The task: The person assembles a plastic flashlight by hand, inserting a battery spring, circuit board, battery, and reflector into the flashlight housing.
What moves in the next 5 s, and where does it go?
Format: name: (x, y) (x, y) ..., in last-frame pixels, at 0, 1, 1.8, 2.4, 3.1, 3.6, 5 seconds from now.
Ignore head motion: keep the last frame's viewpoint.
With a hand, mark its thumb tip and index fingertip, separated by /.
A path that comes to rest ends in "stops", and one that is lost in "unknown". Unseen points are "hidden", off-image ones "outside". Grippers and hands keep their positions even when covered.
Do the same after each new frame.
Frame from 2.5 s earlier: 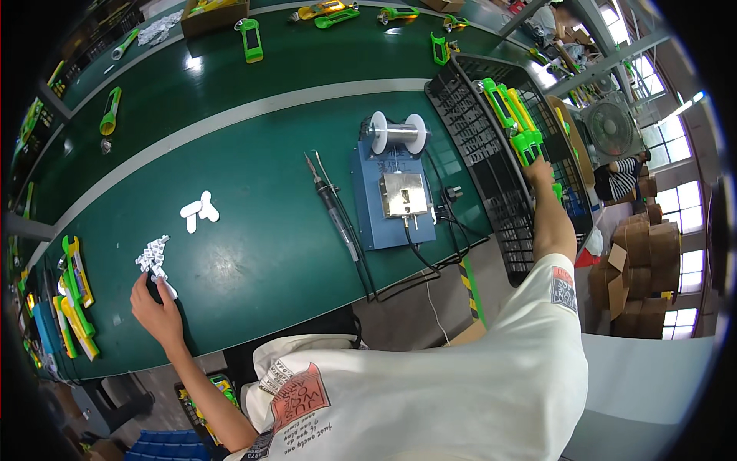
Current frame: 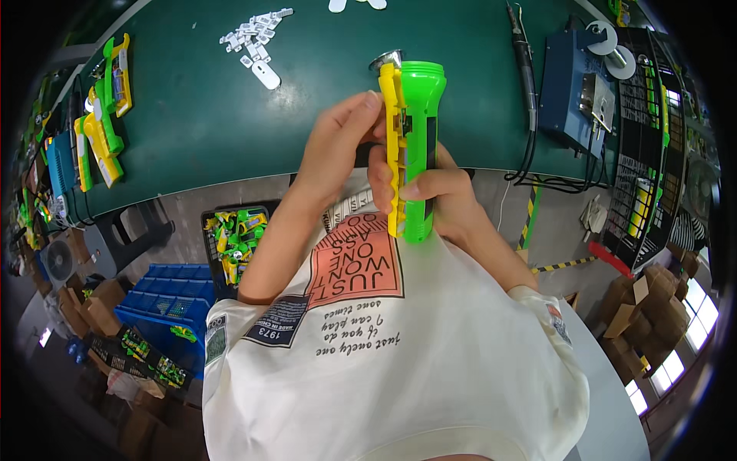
green and yellow flashlight: (412, 148) (448, 134) (451, 137) (455, 136) (453, 140) stops
white oval plastic cover: outside outside outside (360, 83) (379, 90) (394, 97) (437, 122)
left hand: (371, 94)/(397, 118) (266, 47)/(261, 44) outside (348, 92)/(352, 75) (349, 89)/(370, 67) (390, 102)/(404, 70) (431, 138)/(433, 92)
right hand: (415, 194)/(373, 135) (436, 168)/(419, 114) (439, 170)/(426, 116) (441, 167)/(429, 114) (435, 170)/(427, 122) (427, 172)/(423, 131) (421, 176)/(429, 122)

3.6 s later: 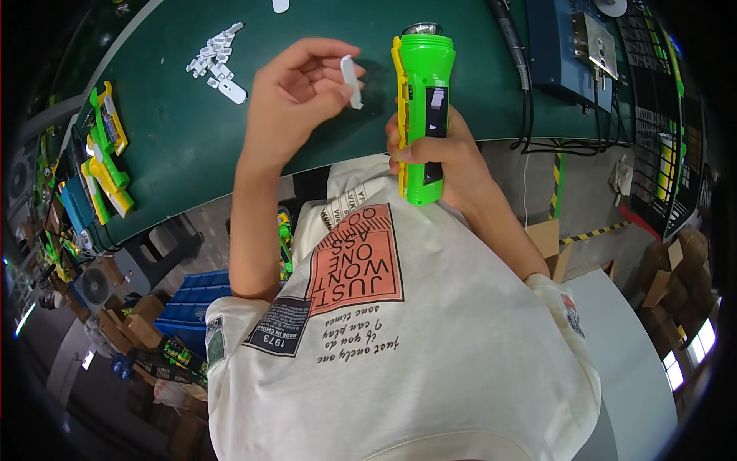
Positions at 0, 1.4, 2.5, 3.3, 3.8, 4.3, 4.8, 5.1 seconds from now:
green and yellow flashlight: (423, 118) (427, 118) (437, 122) (417, 153) (391, 163) (378, 176) (393, 155) (394, 162)
white oval plastic cover: (351, 82) (404, 98) (419, 110) (422, 143) (400, 163) (390, 186) (388, 152) (383, 158)
left hand: (347, 89)/(353, 51) (399, 117)/(391, 66) (418, 118)/(407, 102) (409, 154)/(426, 94) (371, 163)/(406, 120) (345, 179)/(388, 127) (364, 124)/(390, 102) (384, 141)/(392, 111)
right hand: (404, 154)/(397, 110) (400, 159)/(401, 99) (416, 160)/(402, 113) (428, 183)/(389, 162) (407, 210)/(369, 188) (399, 236)/(372, 211) (382, 213)/(365, 160) (394, 221)/(364, 170)

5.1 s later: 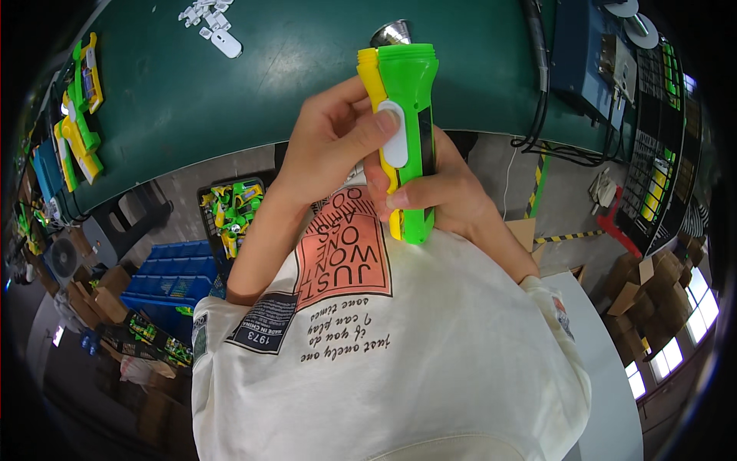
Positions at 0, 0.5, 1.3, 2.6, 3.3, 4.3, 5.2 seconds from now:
green and yellow flashlight: (404, 141) (410, 133) (419, 132) (407, 132) (445, 169) (458, 203) (410, 237)
left hand: (398, 115)/(408, 86) (399, 131)/(391, 79) (389, 125)/(387, 110) (428, 124)/(375, 134) (454, 205)/(421, 120) (414, 188)/(427, 132) unknown
right hand: (399, 206)/(368, 145) (388, 193)/(375, 121) (386, 194)/(379, 122) (385, 186)/(370, 138) (386, 179)/(407, 128) (395, 158)/(427, 135) (386, 154)/(414, 131)

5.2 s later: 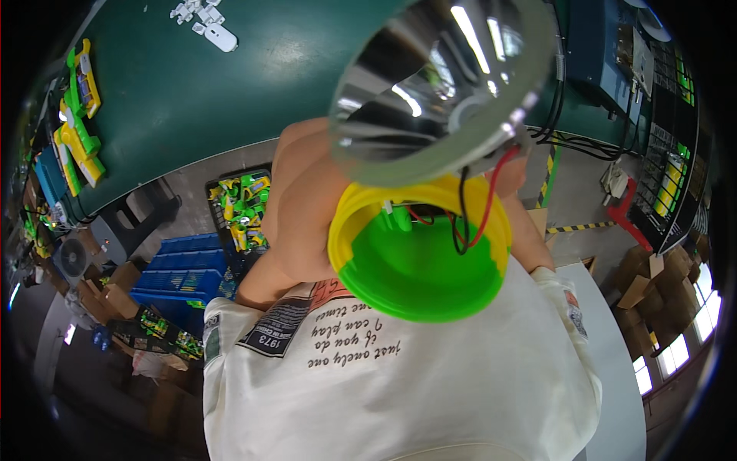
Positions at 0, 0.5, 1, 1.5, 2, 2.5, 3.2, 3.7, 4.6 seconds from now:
green and yellow flashlight: (420, 236) (402, 264) (421, 256) (426, 245) (426, 238) (468, 217) (461, 243) (478, 219) (507, 135)
right hand: (394, 148)/(423, 124) (392, 145)/(417, 118) (381, 160)/(393, 133) (383, 161)/(394, 128) (379, 157)/(398, 123) (376, 162)/(405, 115) (391, 116)/(420, 91) (419, 93)/(447, 63) (414, 62)/(460, 24)

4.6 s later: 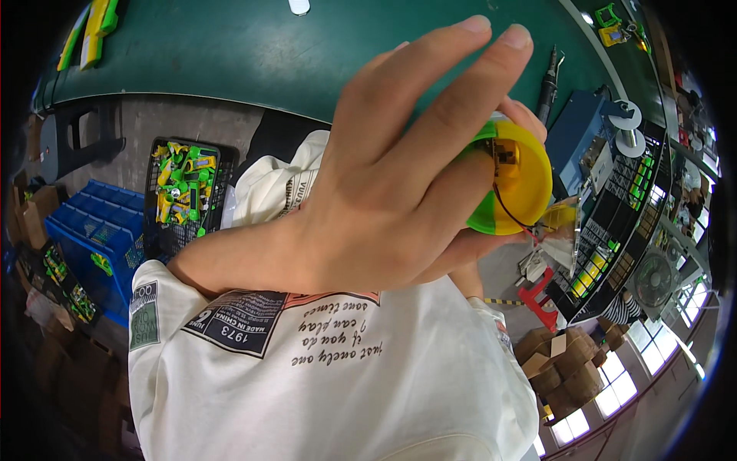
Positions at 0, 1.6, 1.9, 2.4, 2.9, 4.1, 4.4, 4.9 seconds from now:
green and yellow flashlight: (502, 179) (432, 179) (445, 190) (470, 209) (459, 218) (451, 197) (450, 183) (448, 159)
left hand: (479, 230)/(455, 183) (430, 175)/(439, 111) (438, 179)/(449, 122) (446, 195)/(489, 127) (447, 201)/(481, 142) (442, 161)/(481, 179) (473, 137)/(494, 159) (506, 142)/(507, 177)
right hand: (445, 105)/(497, 96) (380, 147)/(433, 103) (381, 153)/(434, 108) (387, 175)/(405, 129) (371, 203)/(393, 152) (373, 165)/(415, 127) (361, 171)/(405, 124) (371, 173)/(402, 120)

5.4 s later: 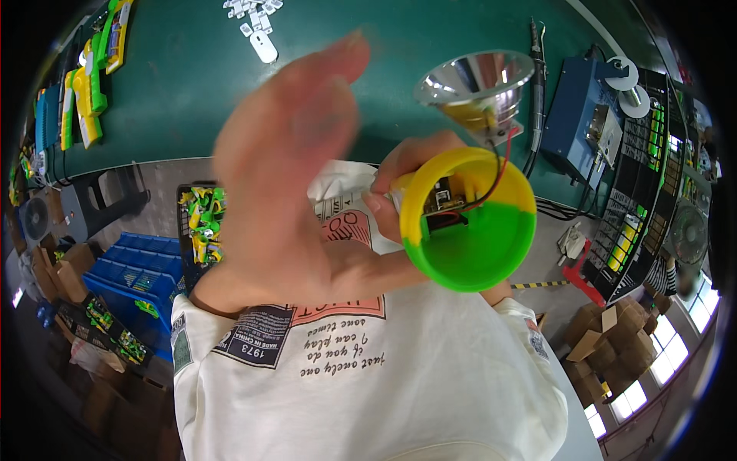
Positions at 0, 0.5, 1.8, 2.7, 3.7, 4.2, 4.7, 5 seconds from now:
green and yellow flashlight: (464, 218) (484, 209) (420, 143) (460, 121) (467, 119) (459, 110) (458, 118) (455, 119)
white oval plastic cover: hidden (411, 201) (423, 127) (484, 116) (489, 116) (482, 105) (481, 111) (478, 114)
small white switch button: hidden hidden hidden hidden outside (445, 92) (461, 93) (457, 94)
left hand: (432, 235)/(363, 105) (455, 224)/(452, 157) (408, 77)/(426, 103) (290, 6)/(288, 2) outside (439, 85)/(449, 78) (454, 86)/(458, 76) (451, 83)/(448, 73)
right hand: (374, 212)/(385, 164) (390, 178)/(401, 138) (400, 160)/(385, 147) (440, 159)/(425, 119) (447, 155)/(435, 119) (440, 152)/(422, 111) (437, 165)/(417, 119) (431, 170)/(417, 120)

